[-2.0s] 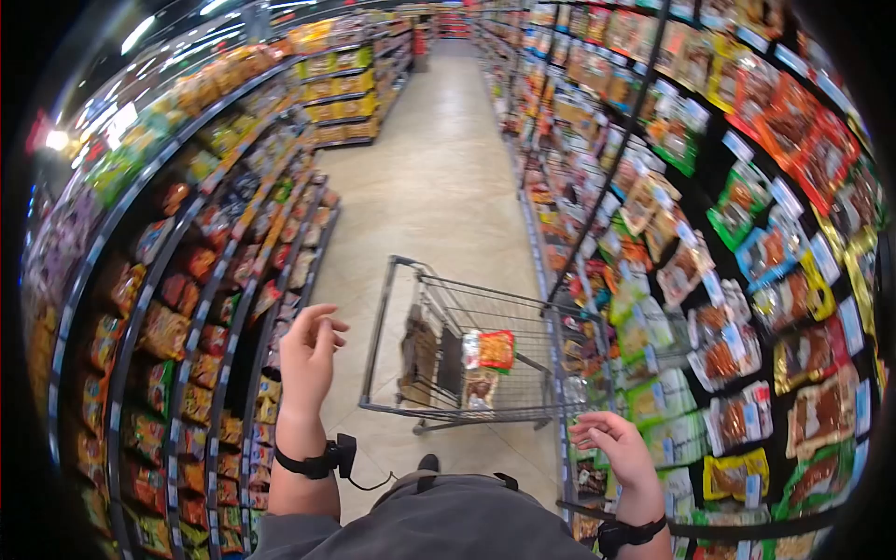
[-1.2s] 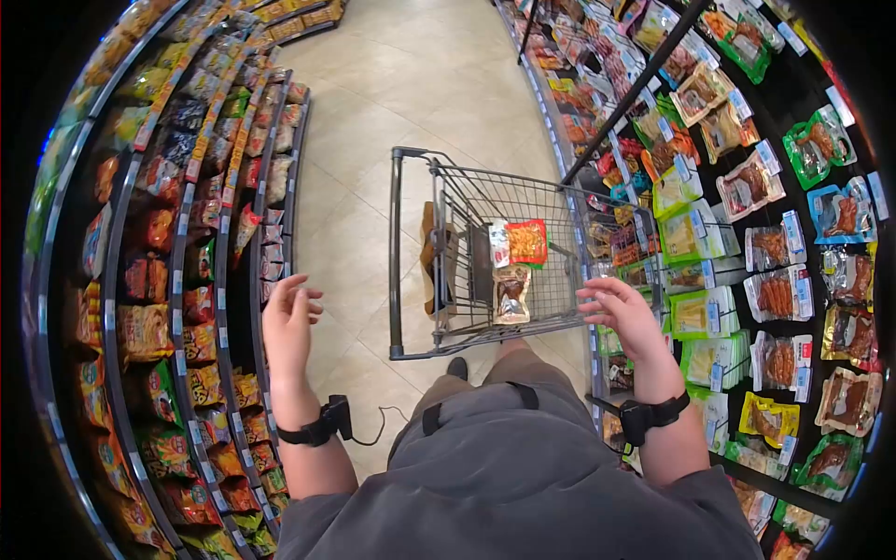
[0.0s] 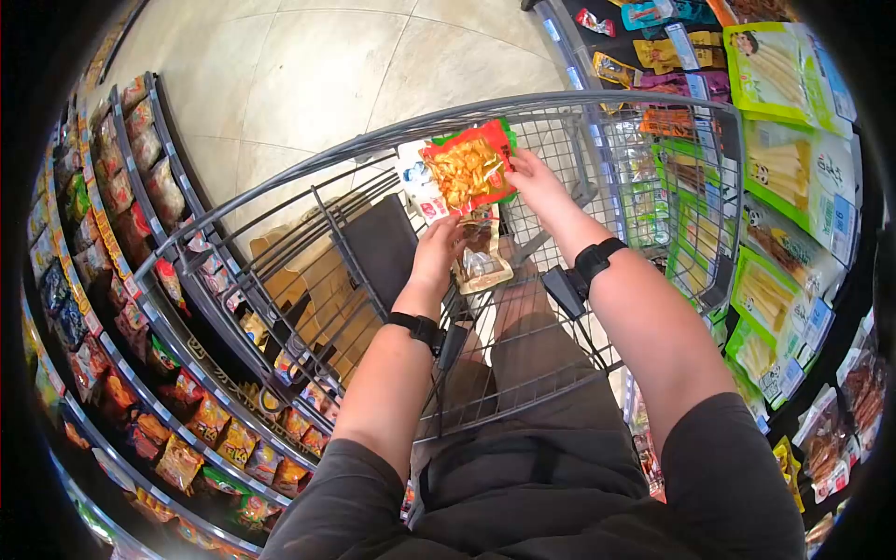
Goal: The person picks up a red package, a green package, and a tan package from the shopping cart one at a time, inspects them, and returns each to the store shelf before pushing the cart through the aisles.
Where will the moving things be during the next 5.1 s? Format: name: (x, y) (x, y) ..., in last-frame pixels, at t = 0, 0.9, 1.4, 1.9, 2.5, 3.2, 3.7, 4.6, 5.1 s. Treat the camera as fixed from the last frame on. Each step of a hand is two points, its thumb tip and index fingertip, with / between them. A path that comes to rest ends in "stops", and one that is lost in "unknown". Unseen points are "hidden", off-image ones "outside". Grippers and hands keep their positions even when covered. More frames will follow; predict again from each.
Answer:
red and white chicken feet pouch: (456, 171) (453, 277) outside outside outside outside outside outside outside
left hand: (449, 222)/(458, 216) (410, 290)/(422, 268) outside outside outside outside outside outside outside
right hand: (504, 172)/(512, 150) (470, 363)/(459, 326) outside outside outside outside outside outside outside

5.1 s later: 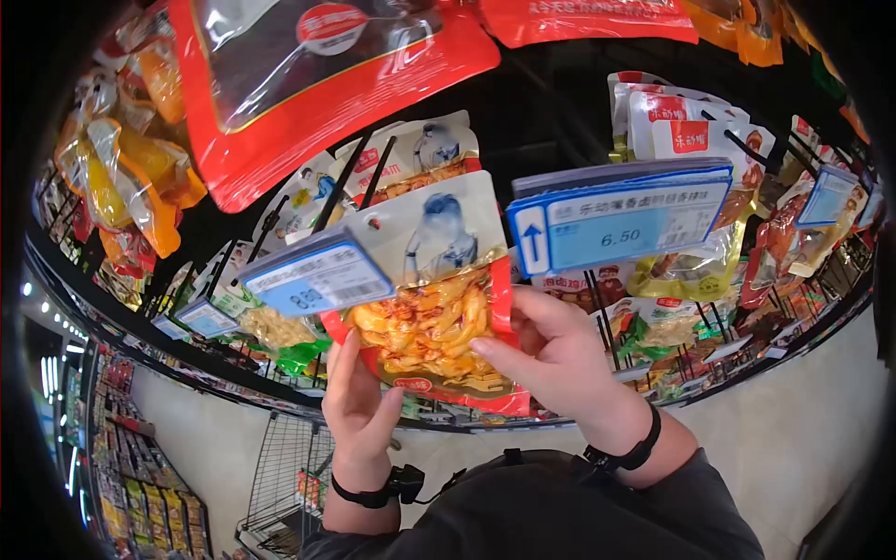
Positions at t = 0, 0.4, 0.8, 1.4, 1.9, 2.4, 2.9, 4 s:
red and white chicken feet pouch: (427, 297) (417, 295) (420, 294) (406, 303) (400, 303) (420, 246) (419, 211) (419, 211)
left hand: (403, 393)/(362, 330) (397, 383)/(348, 322) (398, 382)/(344, 320) (393, 392)/(337, 323) (402, 392)/(346, 324) (405, 338)/(371, 274) (400, 330)/(380, 273) outside
right hand: (478, 349)/(476, 308) (472, 347)/(466, 301) (471, 345)/(459, 300) (466, 360)/(458, 305) (473, 357)/(463, 307) (482, 296)/(482, 250) (514, 279)/(498, 241) (282, 524)/(283, 522)

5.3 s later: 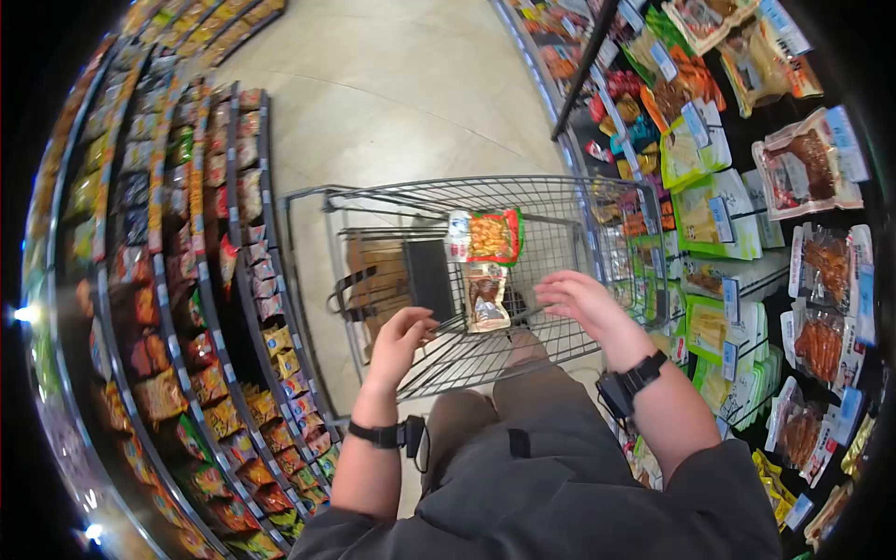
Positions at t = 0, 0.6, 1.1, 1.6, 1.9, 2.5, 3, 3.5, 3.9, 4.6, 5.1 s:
red and white chicken feet pouch: (480, 237) (480, 237) (481, 235) (496, 252) (493, 283) (392, 407) (504, 524) outside outside hidden hidden
left hand: (422, 323)/(430, 315) (471, 259)/(468, 262) (468, 254)/(466, 260) (487, 262)/(489, 255) (473, 294)/(479, 285) (364, 437)/(377, 404) (457, 530)/(488, 510) outside/(608, 558) outside unknown
right hand: (558, 284)/(546, 280) (515, 250)/(518, 244) (508, 257)/(507, 258) (541, 246)/(532, 254) (524, 268)/(512, 273) (428, 426)/(423, 381) (528, 538)/(530, 510) outside/(618, 557) outside outside unknown

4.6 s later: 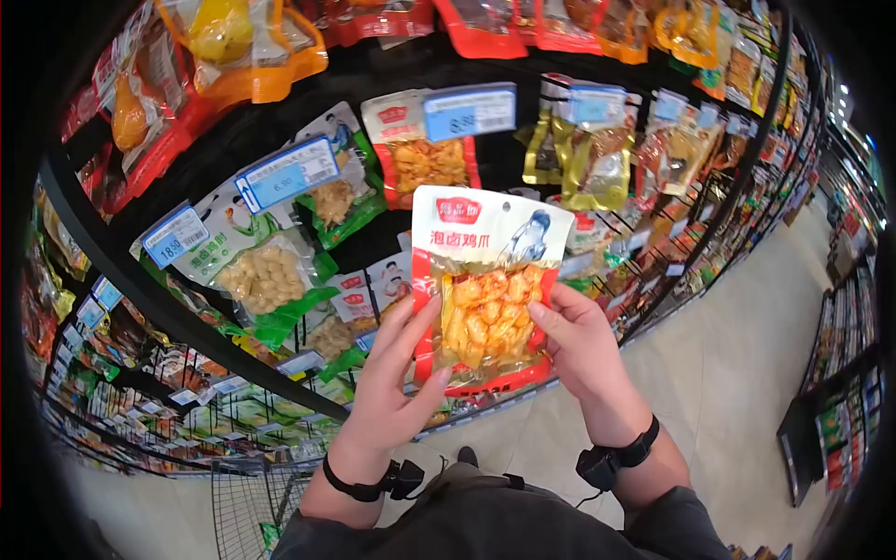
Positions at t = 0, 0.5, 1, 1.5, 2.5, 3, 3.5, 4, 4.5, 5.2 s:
red and white chicken feet pouch: (484, 291) (454, 191) (452, 188) (444, 170) (437, 155) stops
left hand: (444, 374)/(435, 306) (397, 283)/(399, 208) (402, 275)/(397, 203) (410, 237)/(393, 188) (327, 553)/(315, 540) outside outside outside (279, 558)/(282, 554) (287, 555)/(295, 554)
right hand: (532, 306)/(523, 299) (502, 204)/(496, 190) (502, 197)/(496, 187) (489, 182)/(484, 171) (445, 310)/(435, 311) outside outside (214, 545)/(215, 545) (262, 526)/(266, 523) (270, 539)/(273, 539)

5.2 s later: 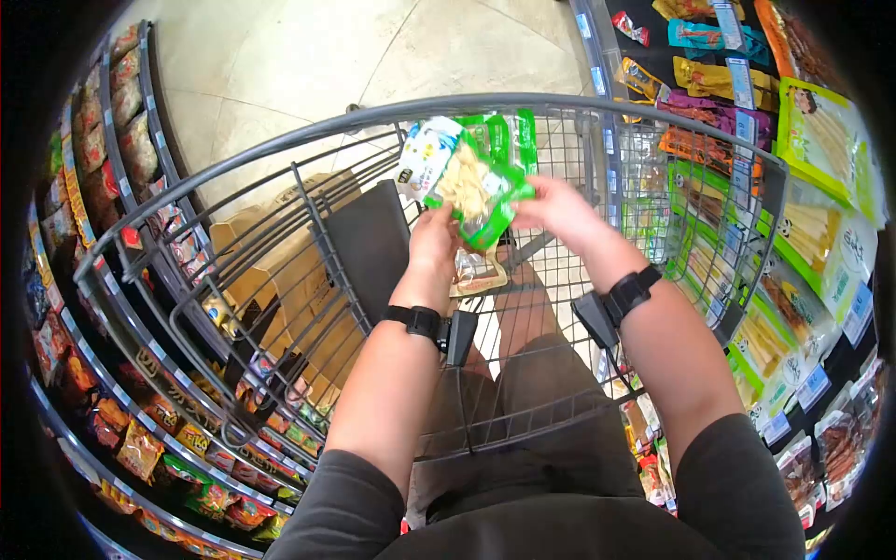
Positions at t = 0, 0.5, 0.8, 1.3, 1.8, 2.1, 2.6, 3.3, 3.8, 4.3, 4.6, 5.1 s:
green and white chicken feet pouch: (462, 181) (490, 317) outside outside outside outside outside outside outside outside outside outside
left hand: (447, 202)/(449, 206) (463, 319)/(468, 298) outside outside outside outside outside outside outside outside outside outside
right hand: (510, 202)/(502, 192) (536, 385)/(526, 348) outside/(542, 543) outside outside outside outside outside outside outside outside outside

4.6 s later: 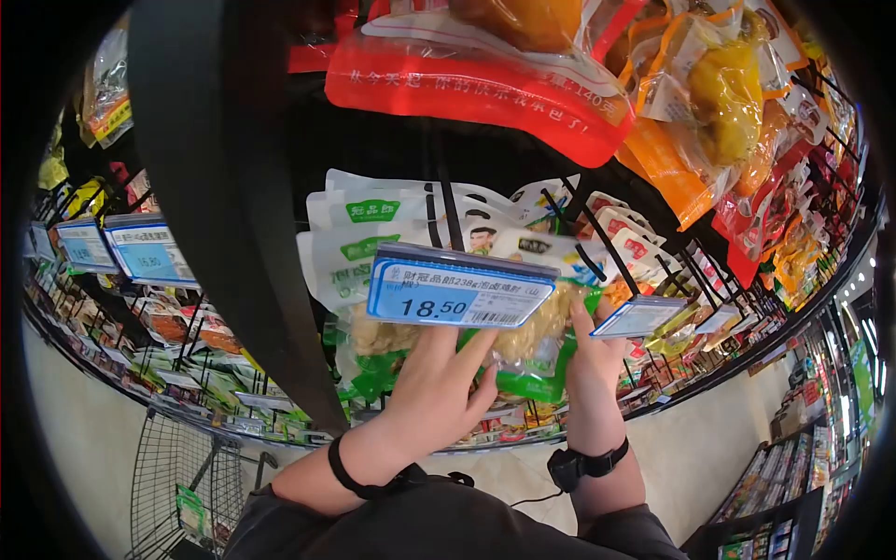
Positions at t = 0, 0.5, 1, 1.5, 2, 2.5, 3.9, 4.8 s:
green and white chicken feet pouch: (539, 319) (524, 280) (513, 273) (513, 273) (513, 273) (513, 273) hidden hidden
left hand: (491, 376)/(505, 319) (502, 395)/(512, 341) (362, 532)/(362, 508) outside (324, 551)/(338, 548) (239, 549)/(247, 548) unknown
right hand: (578, 304)/(575, 291) (560, 301)/(568, 281) (566, 418)/(562, 401) (593, 447)/(587, 442) (647, 472)/(642, 471) (625, 488)/(620, 488) outside (188, 503)/(194, 501)

